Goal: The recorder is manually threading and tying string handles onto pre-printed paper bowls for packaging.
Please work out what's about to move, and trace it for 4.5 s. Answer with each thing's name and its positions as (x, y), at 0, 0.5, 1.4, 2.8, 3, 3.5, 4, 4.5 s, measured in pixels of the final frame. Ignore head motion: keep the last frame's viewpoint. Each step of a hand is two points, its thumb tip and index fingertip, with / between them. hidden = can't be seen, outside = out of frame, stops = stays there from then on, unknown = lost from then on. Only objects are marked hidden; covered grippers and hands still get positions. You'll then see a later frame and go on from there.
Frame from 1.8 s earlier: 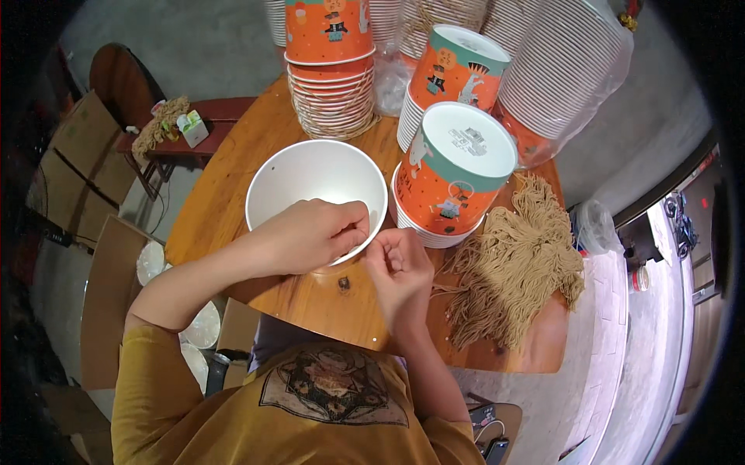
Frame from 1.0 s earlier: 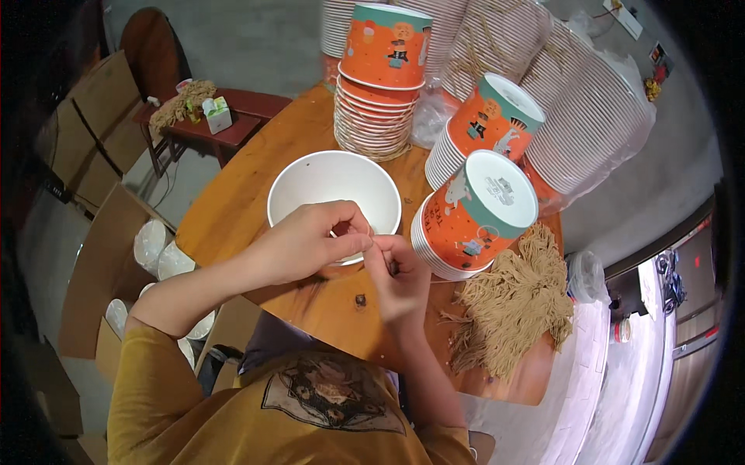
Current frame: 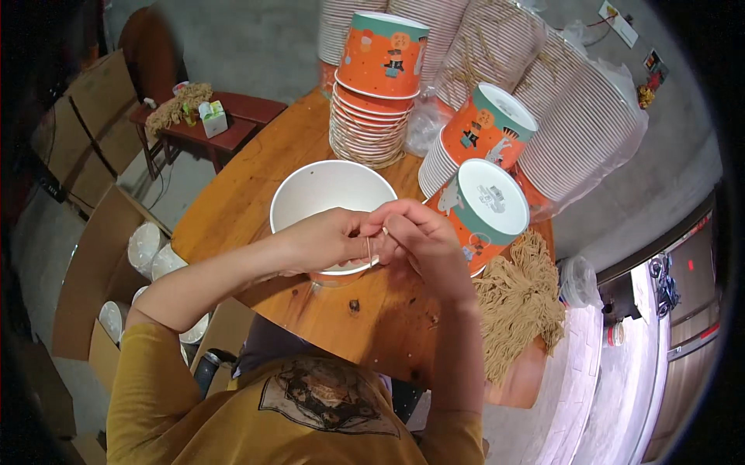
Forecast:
tan string handle: (370, 248) (390, 249) (390, 252) (386, 249) (384, 251) (393, 251) stops
left hand: (382, 250)/(381, 255) (384, 253)/(383, 258) (385, 252)/(389, 246) (379, 248)/(373, 247) (379, 248)/(376, 245) (384, 252)/(389, 226) stops
right hand: (391, 217)/(372, 222) (409, 224)/(397, 226) (384, 270)/(389, 260) (385, 259)/(396, 258) (385, 261)/(396, 259) (395, 258)/(403, 251) (395, 262)/(402, 256) (395, 259)/(401, 257)

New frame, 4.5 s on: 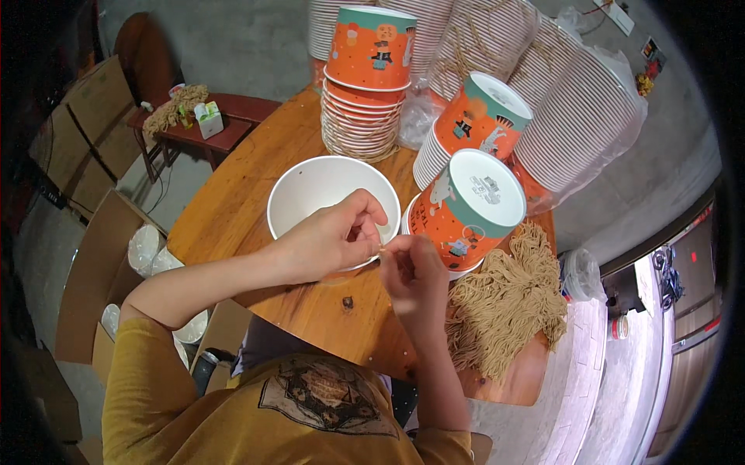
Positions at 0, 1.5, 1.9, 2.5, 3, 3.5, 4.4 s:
orange paper bowl with white interior: (334, 212) (334, 212) (352, 207) (361, 217) stops
tan string handle: (381, 250) (387, 261) (362, 243) (347, 223) (337, 239) (332, 280) (332, 257)
left hand: (373, 246)/(377, 224) (360, 257)/(357, 239) (311, 258)/(324, 247) (311, 252)/(310, 243) (314, 250)/(317, 244) (313, 254)/(316, 249) (325, 264)/(326, 252)
right hand: (386, 255)/(392, 253) (409, 273)/(412, 261) (386, 236)/(390, 231) (374, 208)/(375, 205) (351, 231)/(342, 232) (348, 284)/(347, 270) (346, 260)/(348, 249)

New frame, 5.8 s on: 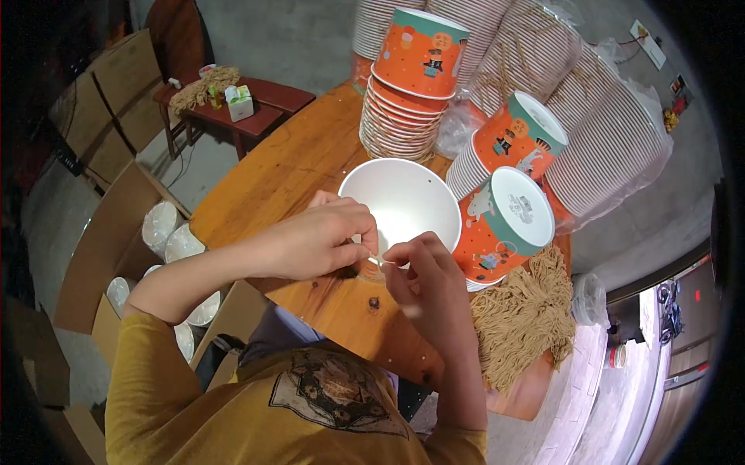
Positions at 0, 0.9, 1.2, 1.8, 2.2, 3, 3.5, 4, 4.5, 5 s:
tan string handle: (375, 265) (400, 255) (400, 272) (408, 234) (405, 241) (434, 254) (401, 261) (421, 261) (418, 258) (414, 263)
left hand: (363, 256)/(365, 253) (388, 243)/(389, 237) (391, 232)/(389, 233) (413, 238)/(408, 238) (413, 245)/(407, 257) (436, 250)/(426, 258) (428, 260)/(429, 258) (406, 259)/(424, 252) (414, 258)/(427, 248) (409, 269)/(407, 260)
right hand: (389, 272)/(398, 259) (408, 270)/(412, 258) (421, 276)/(432, 261) (425, 242)/(418, 239) (438, 230)/(423, 226) (431, 268)/(445, 261) (413, 277)/(423, 273) (433, 278)/(443, 267) (417, 275)/(422, 268) (418, 271)/(427, 269)

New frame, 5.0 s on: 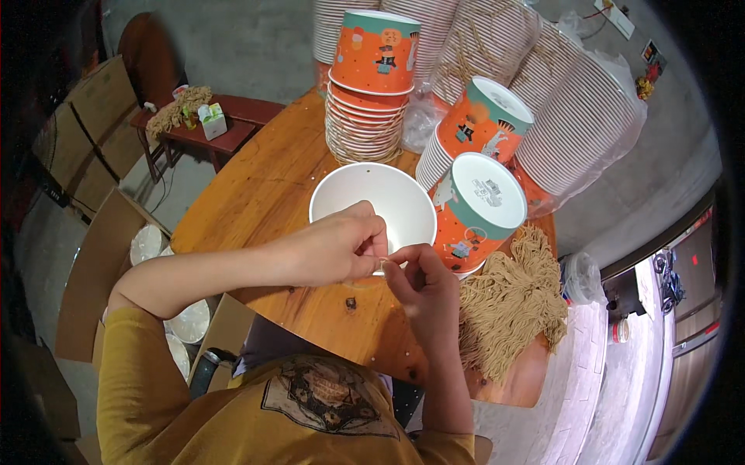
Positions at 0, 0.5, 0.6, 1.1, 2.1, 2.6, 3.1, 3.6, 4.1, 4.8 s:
tan string handle: (382, 259) (385, 259) (385, 259) (390, 261) (391, 264) (396, 264) (395, 265) (390, 270) (394, 275) (386, 266)
left hand: (377, 266)/(374, 257) (374, 256)/(372, 252) (373, 256)/(372, 253) (378, 263)/(384, 238) (386, 258)/(386, 235) (386, 258)/(387, 236) (378, 263)/(385, 249) (373, 258)/(374, 254) (377, 257)/(374, 251) (322, 257)/(340, 254)
right hand: (387, 267)/(396, 264) (388, 271)/(397, 274) (388, 271)/(396, 273) (394, 269)/(400, 263) (400, 268)/(401, 267) (404, 268)/(409, 266) (404, 266)/(410, 263) (403, 273)/(411, 264) (400, 286)/(406, 279) (418, 263)/(423, 261)

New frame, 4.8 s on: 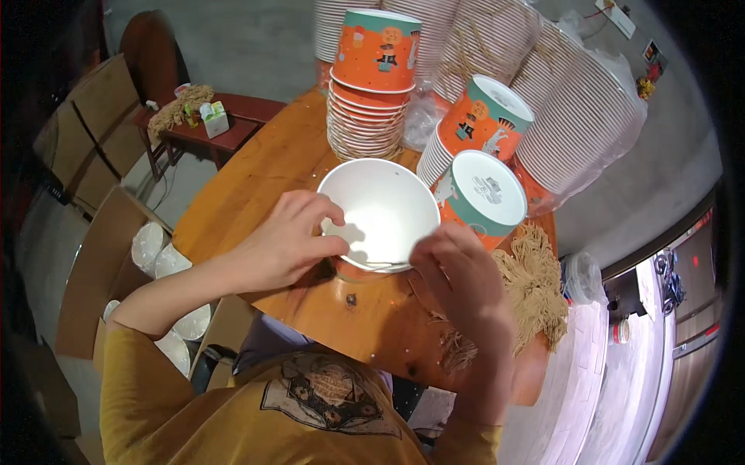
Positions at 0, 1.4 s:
tan string handle: (387, 263) (367, 232)
left hand: (323, 253)/(341, 250) (335, 280)/(340, 262)
right hand: (418, 260)/(424, 258) (384, 212)/(397, 214)

